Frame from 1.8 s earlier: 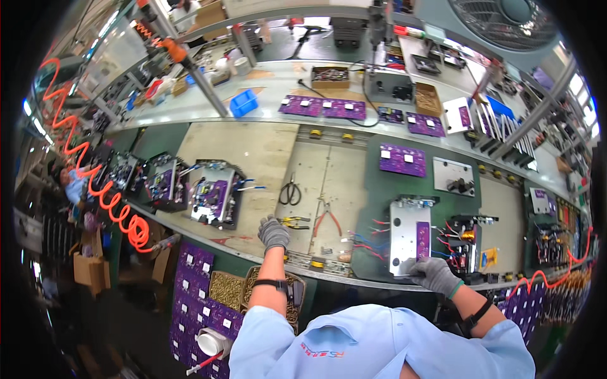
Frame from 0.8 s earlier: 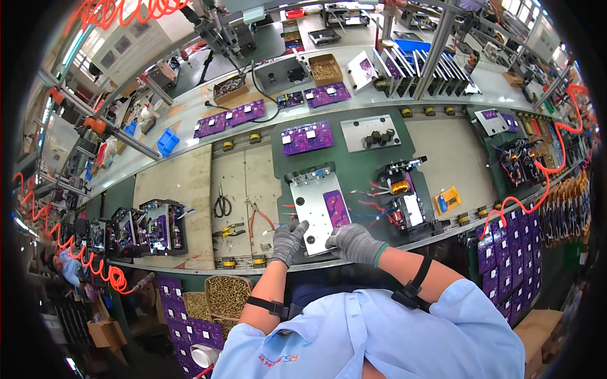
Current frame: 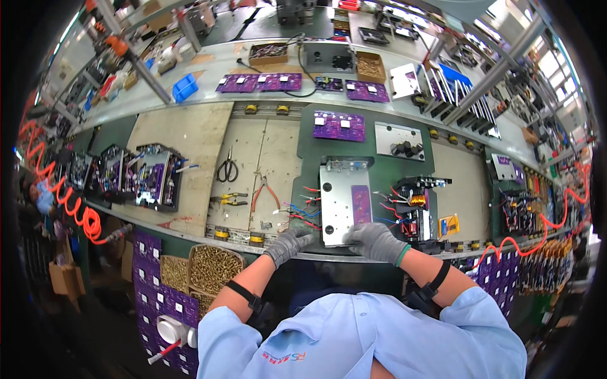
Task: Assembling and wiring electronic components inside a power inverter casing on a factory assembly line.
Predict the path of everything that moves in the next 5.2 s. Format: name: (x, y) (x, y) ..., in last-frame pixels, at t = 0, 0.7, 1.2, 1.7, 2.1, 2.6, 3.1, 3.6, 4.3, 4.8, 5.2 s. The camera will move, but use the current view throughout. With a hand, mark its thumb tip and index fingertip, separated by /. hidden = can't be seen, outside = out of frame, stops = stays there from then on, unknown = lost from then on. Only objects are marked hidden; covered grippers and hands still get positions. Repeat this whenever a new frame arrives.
left hand: (311, 236)/(305, 233) (316, 238)/(315, 235) (310, 222)/(308, 221) (313, 218)/(317, 221) (318, 226)/(322, 218) (317, 231)/(320, 222) (319, 223)/(324, 218) (318, 235)/(317, 232) (326, 239)/(327, 237) stops
right hand: (353, 248)/(350, 244) (324, 231)/(322, 225) (323, 220)/(320, 216) (323, 199)/(323, 192) (303, 197)/(305, 187) (305, 211)/(309, 214) (313, 214)/(322, 213) (320, 229)/(334, 223) (344, 242)/(345, 227) stops

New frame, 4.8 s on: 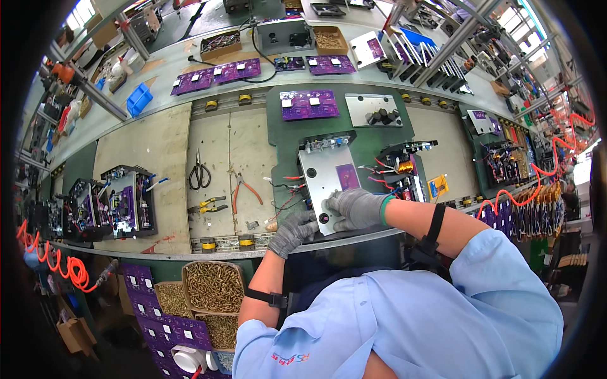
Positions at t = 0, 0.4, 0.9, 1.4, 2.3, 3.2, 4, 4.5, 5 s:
left hand: (320, 225)/(321, 225) (318, 222)/(319, 221) (319, 224)/(322, 221) (317, 207)/(308, 208) (314, 219)/(306, 218) (292, 193)/(288, 185) (309, 179)/(307, 169) (297, 179)/(298, 181) (309, 177)/(309, 182)
right hand: (339, 227)/(338, 212) (337, 228)/(336, 210) (340, 227)/(337, 213) (322, 219)/(331, 211) (341, 235)/(339, 231) (339, 236)/(332, 229) (292, 166)/(302, 161) (323, 192)/(330, 183) (320, 198)/(326, 181)

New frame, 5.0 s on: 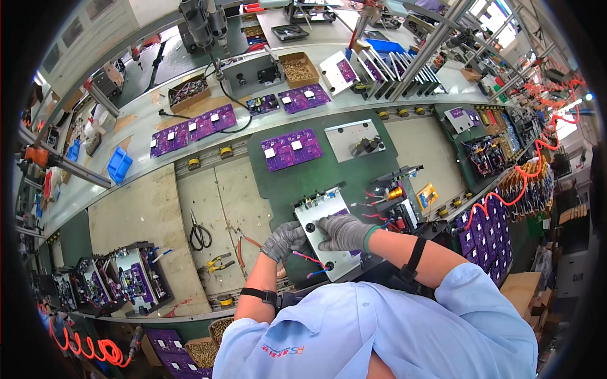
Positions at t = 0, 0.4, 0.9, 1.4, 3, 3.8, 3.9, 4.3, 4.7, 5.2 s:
left hand: (307, 228)/(308, 230) (308, 229)/(312, 229) (306, 225)/(309, 226) (310, 233)/(311, 226) (290, 227)/(297, 229) (295, 226)/(298, 226) (295, 227)/(298, 227) (306, 231)/(306, 233) (306, 226)/(303, 233) (317, 223)/(309, 226)
right hand: (322, 247)/(323, 228) (326, 247)/(322, 224) (326, 247)/(322, 224) (325, 247)/(321, 225) (337, 250)/(346, 245) (329, 255)/(337, 249) (330, 255)/(338, 249) (330, 254)/(339, 248) (329, 253)/(337, 247) (323, 254)/(333, 248)

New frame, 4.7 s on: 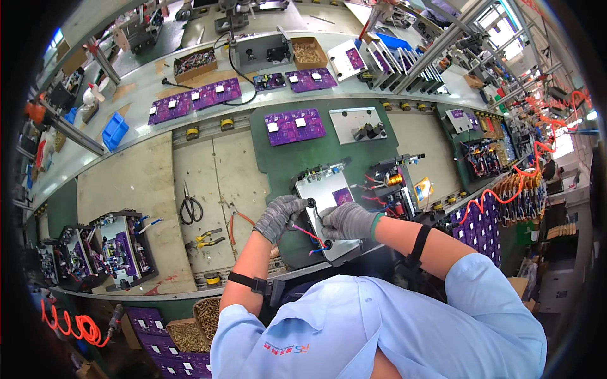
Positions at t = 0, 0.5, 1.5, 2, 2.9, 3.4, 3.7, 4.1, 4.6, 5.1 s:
left hand: (305, 203)/(301, 210) (316, 200)/(306, 204) (271, 248)/(259, 241) (278, 252)/(271, 250) (293, 214)/(295, 218) (292, 207)/(295, 202) (292, 206)/(294, 207) (301, 208)/(302, 209) (302, 207)/(301, 206) (309, 211)/(307, 207)
right hand: (327, 233)/(335, 227) (321, 233)/(330, 228) (336, 225)/(330, 216) (296, 228)/(289, 221) (300, 250)/(308, 243) (288, 202)/(289, 193) (318, 208)/(316, 201) (329, 233)/(328, 228) (324, 233)/(329, 227) (324, 235)/(327, 229)

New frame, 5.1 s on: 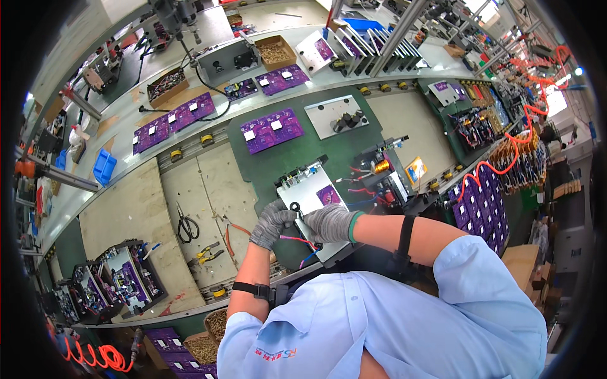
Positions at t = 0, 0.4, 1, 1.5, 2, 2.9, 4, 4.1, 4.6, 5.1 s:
inverter casing with silver cover and wires: (314, 209) (314, 209) (314, 209) (314, 209) (314, 209) (325, 207) (303, 203) (306, 203) (369, 195) (433, 174)
left hand: (296, 214)/(294, 210) (303, 205)/(295, 205) (305, 214)/(294, 219) (272, 260)/(267, 256) (307, 241)/(287, 222) (303, 210)/(298, 216) (259, 206)/(269, 209) (254, 210)/(262, 212) (292, 191)/(285, 183) (383, 220)/(374, 201)
right hand: (315, 234)/(317, 228) (315, 234)/(316, 227) (317, 225)/(314, 208) (319, 220)/(313, 221) (315, 227)/(310, 227) (342, 249)/(337, 246) (321, 249)/(316, 245) (323, 255)/(317, 247) (417, 198)/(415, 192) (407, 200)/(406, 198)

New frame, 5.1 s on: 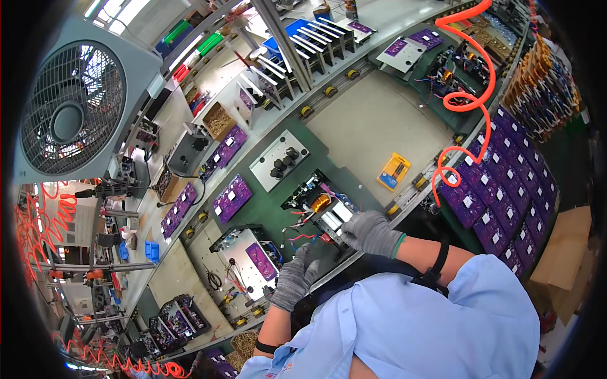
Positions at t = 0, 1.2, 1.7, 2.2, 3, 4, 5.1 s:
open inverter chassis with copper coil: (324, 208) (324, 205) (327, 208) (342, 238) stops
silver plate with capacitors and purple board: (279, 161) (280, 161) (240, 189) (305, 242) (285, 202) (284, 229) (310, 208)
left hand: (316, 266)/(306, 248) (275, 164)/(270, 165) (230, 207)/(241, 184) (274, 250)/(291, 229) (288, 223)/(287, 212) (282, 241)/(282, 234) (306, 222)/(301, 209)
right hand: (344, 237)/(349, 232) (344, 237)/(350, 233) (344, 235)/(343, 223) (310, 205)/(309, 179) (327, 193)/(321, 193) (357, 202)/(359, 205) (362, 212)/(354, 207)

